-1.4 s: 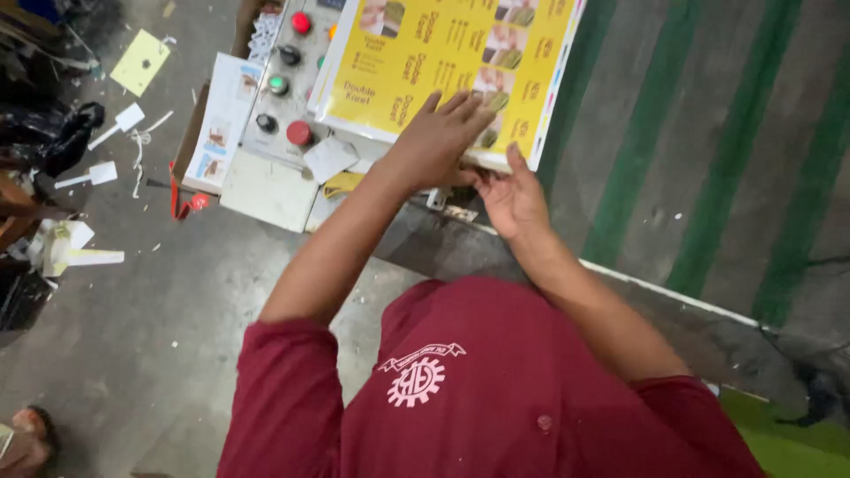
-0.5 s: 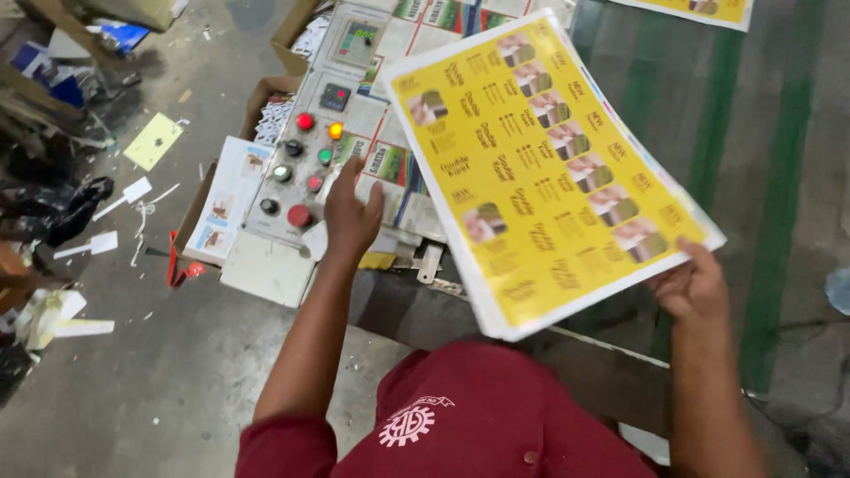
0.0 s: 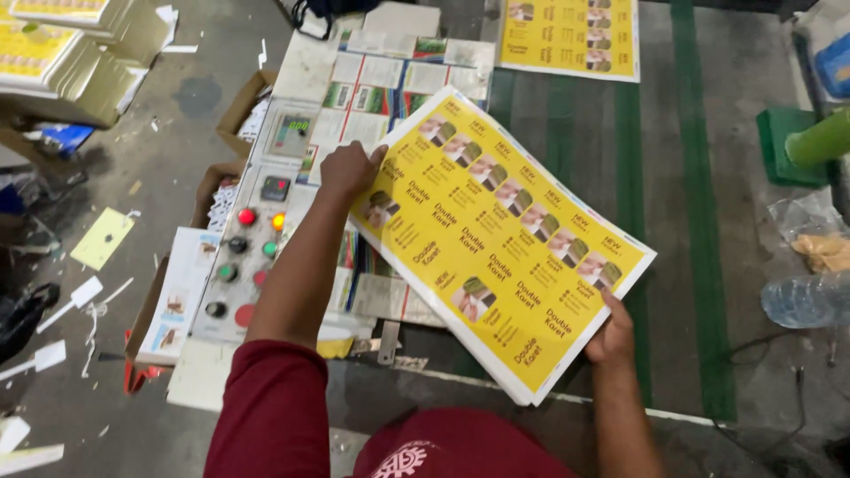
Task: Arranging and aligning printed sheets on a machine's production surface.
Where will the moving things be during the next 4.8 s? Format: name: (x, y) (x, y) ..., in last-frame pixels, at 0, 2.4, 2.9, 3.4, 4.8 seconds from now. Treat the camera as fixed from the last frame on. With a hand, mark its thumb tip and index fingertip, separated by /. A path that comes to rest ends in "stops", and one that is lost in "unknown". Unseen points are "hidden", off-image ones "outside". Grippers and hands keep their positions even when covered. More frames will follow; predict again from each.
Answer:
stack of yellow printed sheets: (494, 243) outside (558, 457) (600, 421) (627, 401)
left hand: (383, 147)/(358, 165) (361, 385)/(385, 378) (495, 467)/(462, 369) (462, 401)/(435, 338) (554, 304)/(532, 260)

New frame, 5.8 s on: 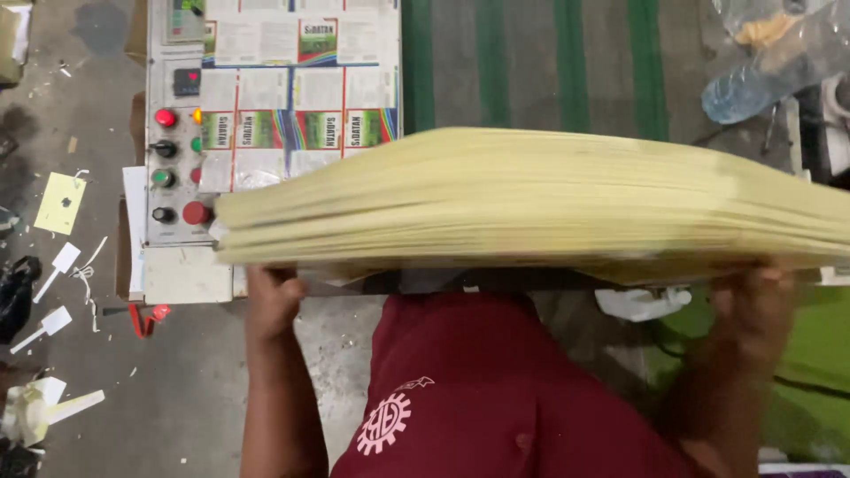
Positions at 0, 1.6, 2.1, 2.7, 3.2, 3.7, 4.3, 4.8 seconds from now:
stack of yellow printed sheets: (531, 199) (530, 260) (383, 89) outside (324, 6) (334, 9) (336, 2) (424, 79)
left hand: (297, 288)/(274, 209) (298, 259)/(287, 244) outside outside outside outside (359, 133)/(352, 94) unknown
right hand: (763, 258)/(756, 229) (707, 289)/(685, 278) (544, 235)/(552, 204) (354, 135)/(349, 134) (348, 154)/(336, 162) (356, 127)/(348, 126) (343, 156)/(329, 162) (402, 194)/(397, 176)

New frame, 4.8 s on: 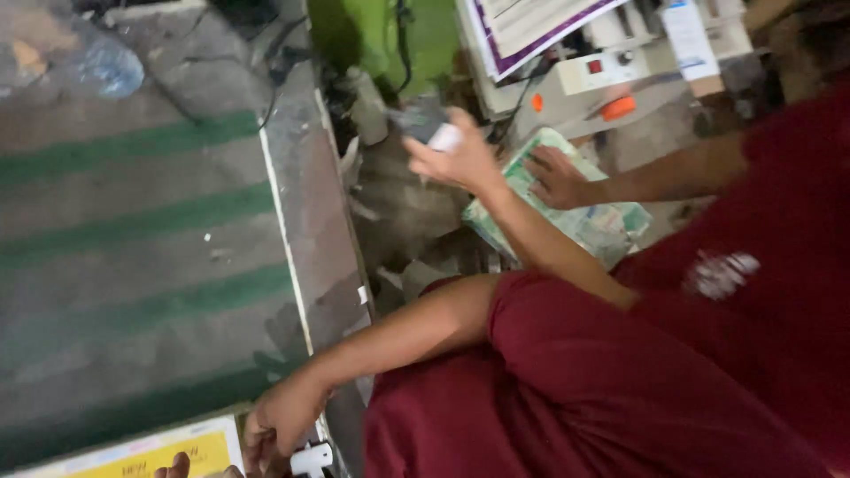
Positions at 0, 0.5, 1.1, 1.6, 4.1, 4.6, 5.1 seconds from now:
black walkie-talkie: (428, 126) (428, 126) (428, 126) (428, 126) (363, 413) (360, 435) (322, 416)
right hand: (277, 468)/(256, 477) (267, 449)/(234, 427) (250, 420)/(223, 402) (152, 172)/(144, 167) unknown

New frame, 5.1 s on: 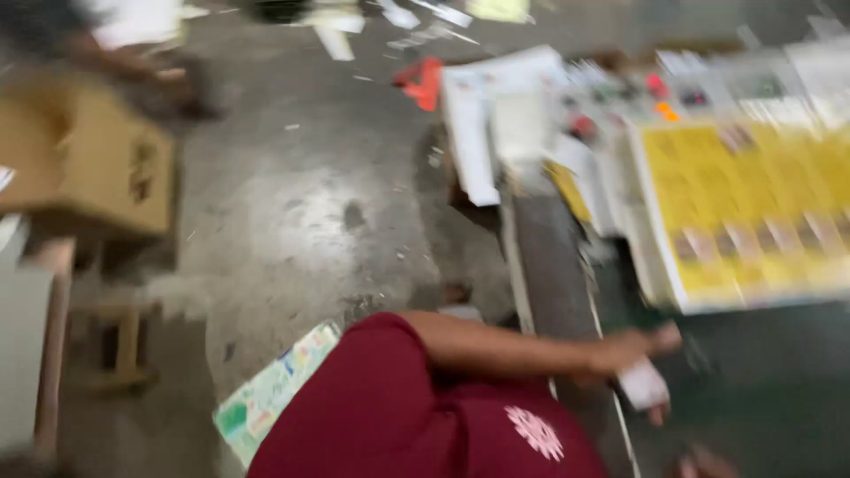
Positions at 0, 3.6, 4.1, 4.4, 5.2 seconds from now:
black walkie-talkie: (651, 376) (657, 381) (644, 390) (651, 396) (646, 417)
left hand: (663, 334)/(665, 391) (682, 387)/(670, 393) (679, 406)/(676, 405) (689, 416)/(682, 415) (669, 398)/(654, 391)

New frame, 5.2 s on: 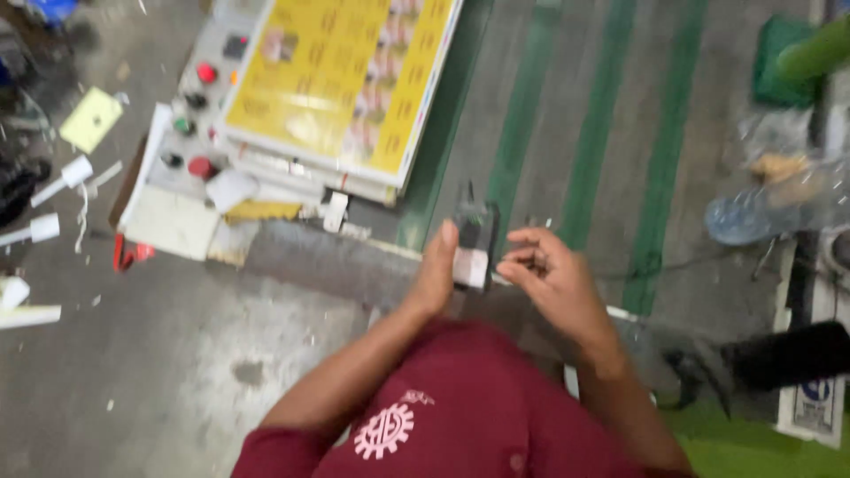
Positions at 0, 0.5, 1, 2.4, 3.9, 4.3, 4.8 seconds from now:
black walkie-talkie: (473, 246) (554, 257) outside (782, 254) hidden hidden (797, 250)
yellow printed sheet: hidden hidden hidden hidden (367, 111) (460, 132) (557, 154)
black control knob: (173, 161) (173, 161) (173, 161) (173, 161) (173, 161) (173, 161) (193, 156)
left hand: (454, 227)/(462, 219) (511, 245)/(526, 231) (460, 232)/(493, 240) (459, 226)/(490, 240) (436, 170)/(432, 166) (323, 152)/(321, 146) (213, 143)/(195, 147)
right hand: (506, 262)/(513, 237) (575, 258)/(570, 241) outside (785, 265)/(796, 261) unknown

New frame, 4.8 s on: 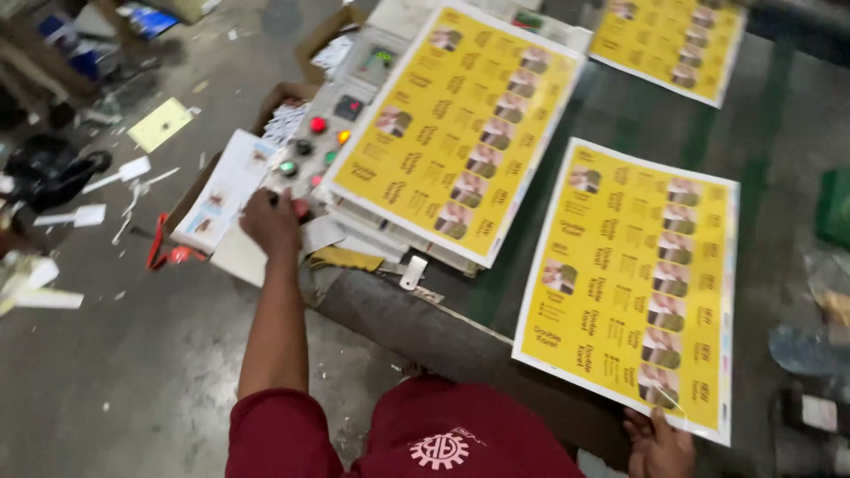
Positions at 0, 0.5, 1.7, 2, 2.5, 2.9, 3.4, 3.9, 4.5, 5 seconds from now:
yellow printed sheet: (631, 281) (644, 265) (642, 144) stops
yellow printed sheet: hidden hidden hidden hidden hidden hidden (451, 136) (518, 195) (604, 252) (594, 273)
left hand: (289, 188)/(270, 188) (281, 195)/(272, 193) (282, 203)/(268, 198) (282, 197)/(265, 196) (275, 200)/(264, 199) (287, 207)/(254, 185) (421, 259)/(429, 235) (503, 325)/(519, 310) (429, 260)/(424, 220) (429, 256)/(430, 251)
right hand: (657, 412)/(665, 397) (634, 397)/(640, 384) (608, 319)/(603, 311) (564, 339)/(561, 325) (552, 348)/(556, 333) (557, 346)/(562, 332) (529, 334)/(529, 315) (546, 309)/(543, 298) (619, 374)/(633, 356) (605, 347)/(608, 335)

